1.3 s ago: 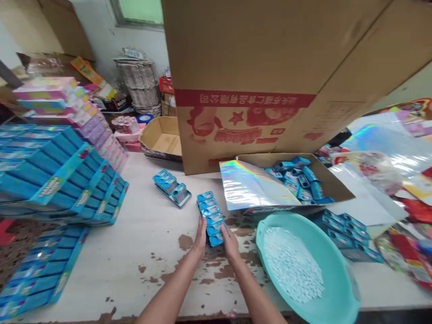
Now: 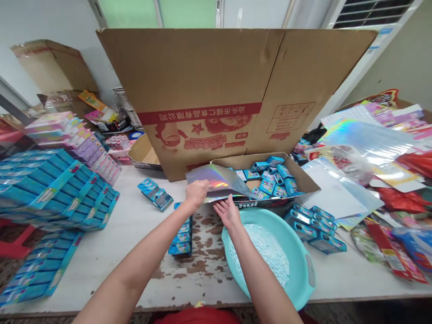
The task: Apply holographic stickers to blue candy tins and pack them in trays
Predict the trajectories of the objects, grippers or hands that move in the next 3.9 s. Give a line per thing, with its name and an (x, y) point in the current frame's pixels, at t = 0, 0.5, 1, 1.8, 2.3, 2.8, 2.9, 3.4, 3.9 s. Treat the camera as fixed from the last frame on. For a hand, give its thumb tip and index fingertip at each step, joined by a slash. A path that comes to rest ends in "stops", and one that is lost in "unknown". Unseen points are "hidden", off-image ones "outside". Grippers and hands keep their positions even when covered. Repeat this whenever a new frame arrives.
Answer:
holographic sticker sheet: (217, 181) (211, 206) (201, 270) outside outside (124, 320) (128, 316) (131, 316) outside
left hand: (211, 185)/(206, 188) (212, 247)/(208, 234) (171, 245)/(173, 243) outside (161, 315)/(158, 289) (105, 298)/(113, 288) (107, 300)/(113, 285) (163, 302)/(172, 276) (155, 287)/(153, 296)
right hand: (229, 191)/(222, 195) (220, 202)/(218, 202) (219, 262)/(214, 249) (189, 308)/(195, 299) (164, 314)/(170, 291) (157, 299)/(158, 289) (166, 290)/(170, 272) (169, 299)/(165, 291) (180, 282)/(180, 284)

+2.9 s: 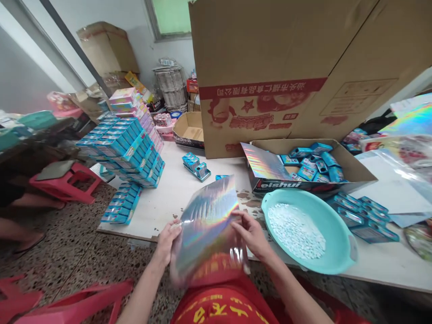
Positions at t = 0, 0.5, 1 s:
holographic sticker sheet: (207, 231) (215, 227) (216, 245)
left hand: (180, 224)/(178, 219) (228, 231)/(231, 217) (218, 222)/(215, 228)
right hand: (231, 223)/(230, 214) (238, 226)/(233, 222) (241, 221)/(237, 224)

